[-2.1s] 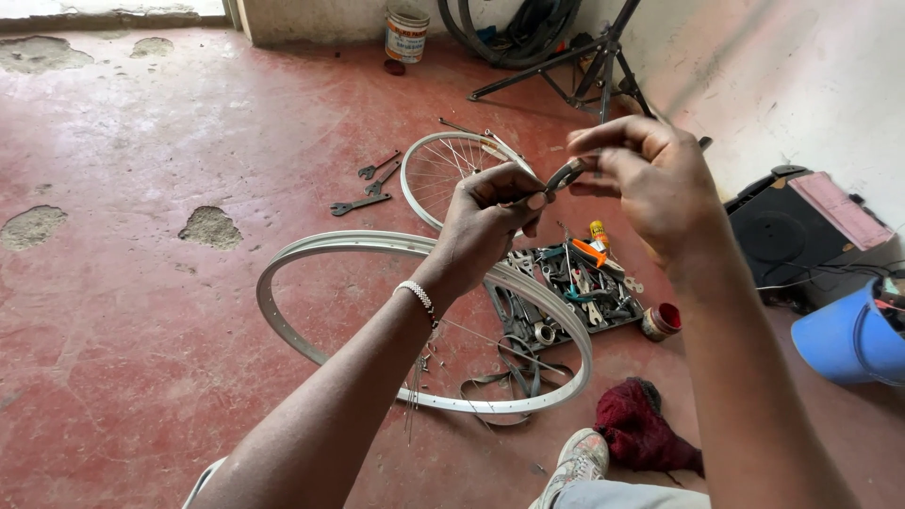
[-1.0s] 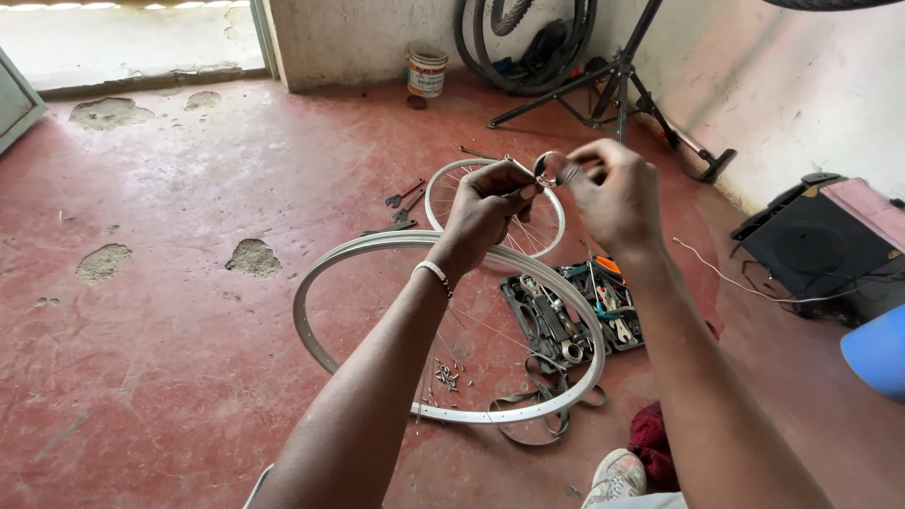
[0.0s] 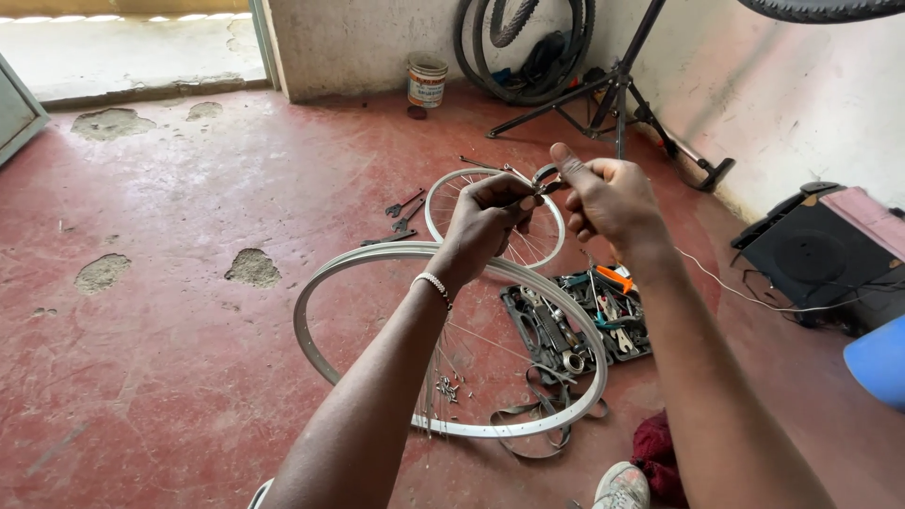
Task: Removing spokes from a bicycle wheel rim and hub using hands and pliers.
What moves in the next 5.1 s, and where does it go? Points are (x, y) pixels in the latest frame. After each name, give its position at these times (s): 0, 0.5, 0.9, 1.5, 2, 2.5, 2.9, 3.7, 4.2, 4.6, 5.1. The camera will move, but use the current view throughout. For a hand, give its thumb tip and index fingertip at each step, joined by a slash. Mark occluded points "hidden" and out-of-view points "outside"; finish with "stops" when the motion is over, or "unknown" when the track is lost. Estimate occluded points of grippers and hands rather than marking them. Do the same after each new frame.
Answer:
bare silver bicycle rim: (450, 339) (458, 345) (460, 346) (461, 347) (462, 347) (464, 348) (463, 348) (466, 347) (468, 348) (470, 350) (469, 343)
wheel hub with loose spokes: hidden hidden hidden hidden (455, 354) (461, 354) (455, 361) (451, 351) (462, 336) (456, 341) (479, 337)
round metal spoke wrench: (547, 178) (552, 187) (560, 183) (555, 181) (550, 180) (554, 181) (576, 186) (558, 191) (556, 198) (530, 213) (518, 209)
left hand: (531, 199)/(536, 195) (535, 205)/(539, 203) (543, 206)/(551, 202) (555, 212)/(566, 214) (540, 202)/(550, 207) (540, 205)/(551, 208) (558, 212)/(567, 218) (544, 209)/(553, 212) (547, 212)/(550, 208) (536, 239)/(536, 219) (521, 220)/(525, 190)
right hand: (559, 154)/(565, 190) (569, 183)/(526, 166) (531, 182)/(548, 204) (549, 173)/(557, 193) (546, 181)/(546, 164) (566, 171)/(548, 162) (547, 178)/(565, 201) (571, 176)/(566, 179) (548, 183)/(541, 188) (533, 195)/(524, 205) (549, 205)/(546, 211)

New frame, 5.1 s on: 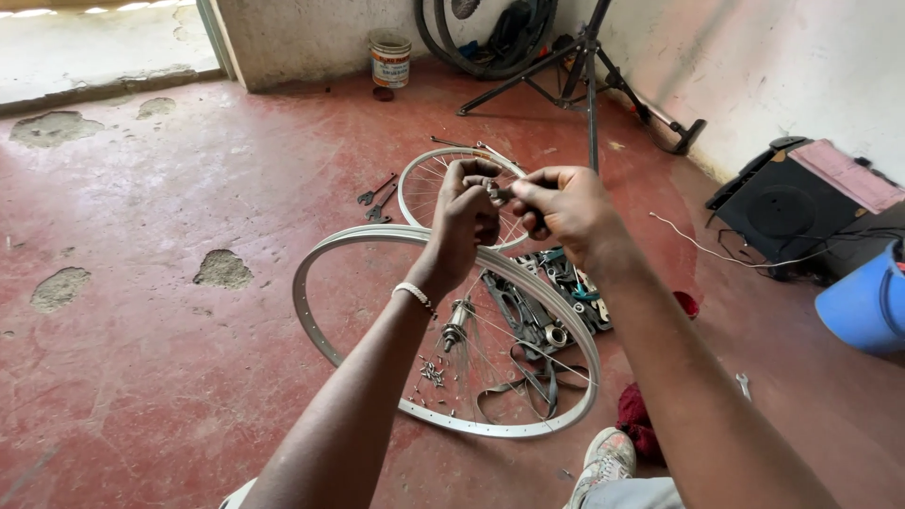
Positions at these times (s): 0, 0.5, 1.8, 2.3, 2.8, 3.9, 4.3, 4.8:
bare silver bicycle rim: (445, 331) (444, 329) hidden hidden hidden (450, 309) (447, 301) (460, 312)
wheel hub with loose spokes: (455, 324) (435, 332) hidden hidden hidden hidden hidden hidden
orange-handled pliers: (588, 250) (588, 250) (588, 250) (563, 232) (566, 152) hidden (489, 127) (580, 120)
round metal spoke wrench: (488, 189) (489, 204) (555, 300) hidden hidden (435, 290) (438, 293) (441, 297)
left hand: (490, 200)/(493, 169) (493, 172)/(496, 167) unknown
right hand: (519, 182)/(516, 189) (484, 196)/(489, 192) (553, 279)/(549, 280) (530, 257)/(535, 260) (539, 220)/(544, 203) (427, 249)/(398, 245) (415, 233)/(387, 234) (444, 224)/(411, 226)

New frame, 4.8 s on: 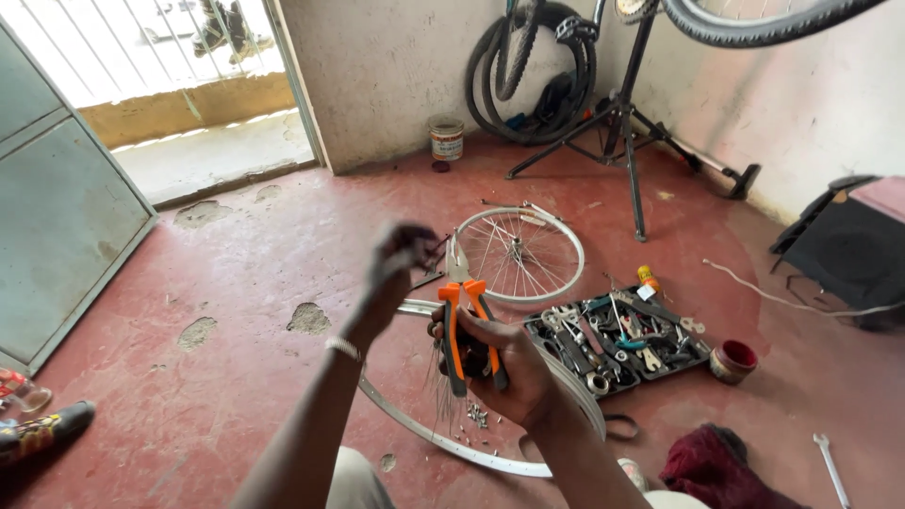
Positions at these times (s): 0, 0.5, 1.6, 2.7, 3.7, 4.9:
bare silver bicycle rim: (478, 387) (448, 414) (477, 404) (455, 384) (454, 394) (443, 376)
wheel hub with loose spokes: hidden hidden hidden (440, 374) (442, 366) (425, 337)
orange-handled pliers: (465, 311) (458, 323) (466, 304) (473, 312) (504, 299) (486, 259)
round metal spoke wrench: (460, 375) (461, 380) hidden (454, 478) stops
left hand: (420, 260)/(434, 236) (451, 298)/(471, 297) (456, 301)/(461, 300) (458, 293)/(466, 289) (464, 298)/(460, 278) (429, 235)/(431, 232)
right hand: (466, 315)/(441, 316) (485, 318)/(429, 322) (468, 296)/(442, 313) (475, 315)/(453, 318) (548, 276)/(488, 300) (491, 263)/(443, 262)

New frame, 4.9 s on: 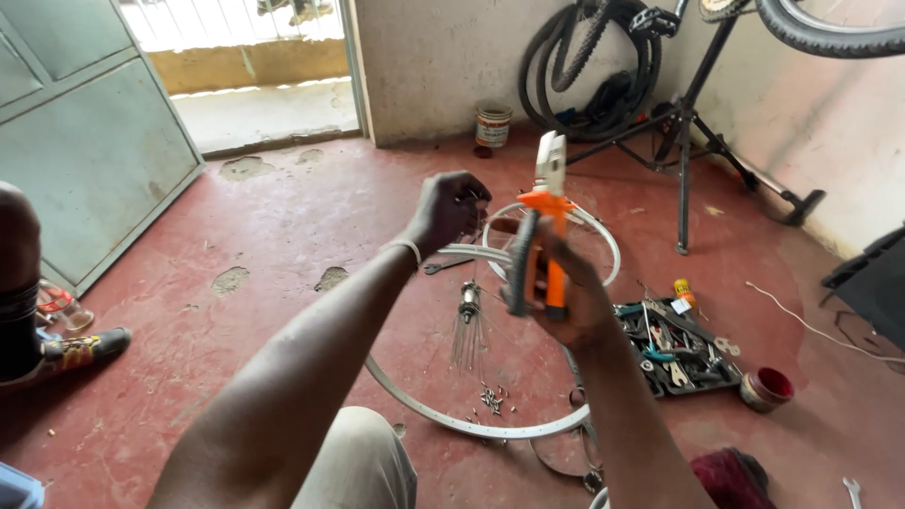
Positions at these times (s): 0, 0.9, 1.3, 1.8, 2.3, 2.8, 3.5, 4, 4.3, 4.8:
bare silver bicycle rim: (484, 341) (504, 350) (498, 349) (487, 342) (492, 342) (486, 354) (481, 338) (488, 344) (485, 343) (480, 340)
wheel hub with loose spokes: (470, 301) hidden hidden hidden hidden hidden hidden hidden (485, 344) (474, 315)
orange-handled pliers: (544, 221) (491, 255) (493, 266) (489, 257) (486, 259) (486, 268) (492, 259) (507, 244) (527, 242) (547, 320)
left hand: (482, 201)/(485, 198) (500, 206)/(500, 192) (502, 215)/(500, 202) (470, 213)/(467, 206) (457, 248)/(451, 264) (433, 270)/(435, 260) (434, 271)/(444, 288) (442, 264)/(457, 273) (444, 254)/(441, 270) (493, 247)/(501, 245)
right hand: (549, 226)/(499, 223) (492, 245)/(471, 242) (482, 244)/(464, 258) (471, 237)/(456, 257) (463, 241)/(459, 259) (479, 234)/(444, 241) (473, 233)/(455, 248) (475, 202)/(464, 219) (510, 222)/(504, 242) (538, 347)/(527, 342)

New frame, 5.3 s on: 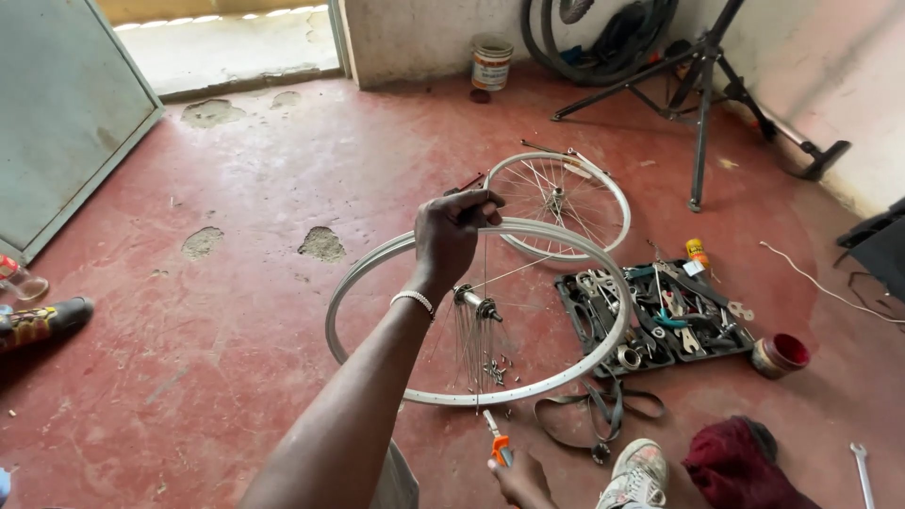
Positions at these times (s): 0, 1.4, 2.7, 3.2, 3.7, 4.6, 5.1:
bare silver bicycle rim: (478, 311) (446, 300) (512, 412) (492, 391) stops
wheel hub with loose spokes: (475, 301) (491, 348) (601, 296) (544, 270) (514, 269) (487, 274) (483, 293)
orange-handled pliers: (501, 447) (504, 421) stops
left hand: (489, 209)/(500, 199) (466, 209)/(471, 193) (387, 398)/(382, 392) (404, 302)/(395, 303) (519, 302)/(493, 247) (488, 288)/(470, 263) (500, 322)/(486, 297)
right hand: (494, 464)/(507, 468) (499, 326)/(498, 333) (623, 228)/(614, 261) (551, 221)/(541, 254) (525, 215)/(522, 242) (498, 294)/(510, 297) (516, 306)/(498, 298)

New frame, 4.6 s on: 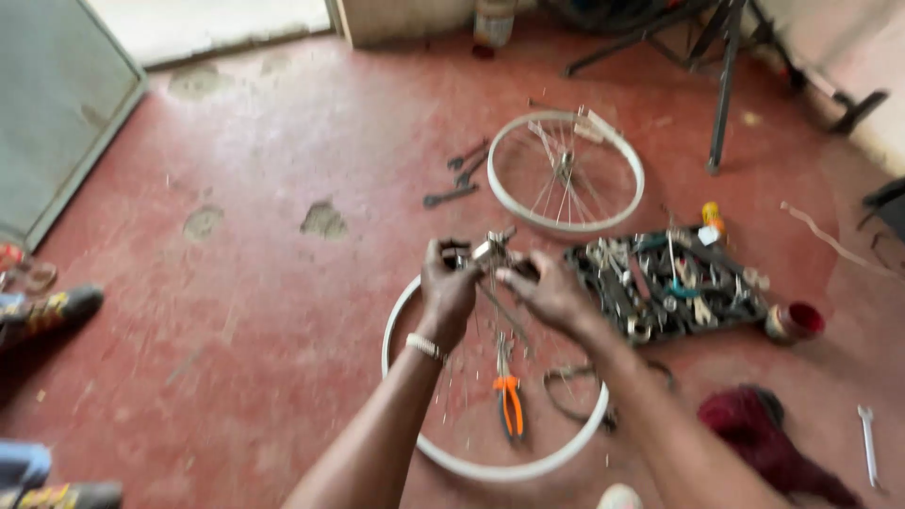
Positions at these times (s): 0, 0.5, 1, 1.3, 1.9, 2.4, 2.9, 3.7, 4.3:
wheel hub with loose spokes: (488, 253) (484, 274) (504, 274) (512, 271) (488, 278) (512, 289) (532, 295) (533, 284) (535, 288)
left hand: (489, 268)/(470, 241) (503, 304)/(488, 277) (517, 293)/(501, 250) (529, 290)/(501, 249) (509, 285)/(487, 270) (499, 263)/(508, 277) (505, 251)/(528, 280) (475, 245)/(528, 277) (492, 242)/(526, 278)
right hand: (500, 275)/(513, 277) (519, 290)/(500, 281) (537, 282)/(529, 287) (541, 273)/(537, 271) (598, 313)/(600, 331) (647, 335)/(616, 311) (720, 222)/(662, 239) (585, 254)/(585, 265) (562, 302)/(569, 314)

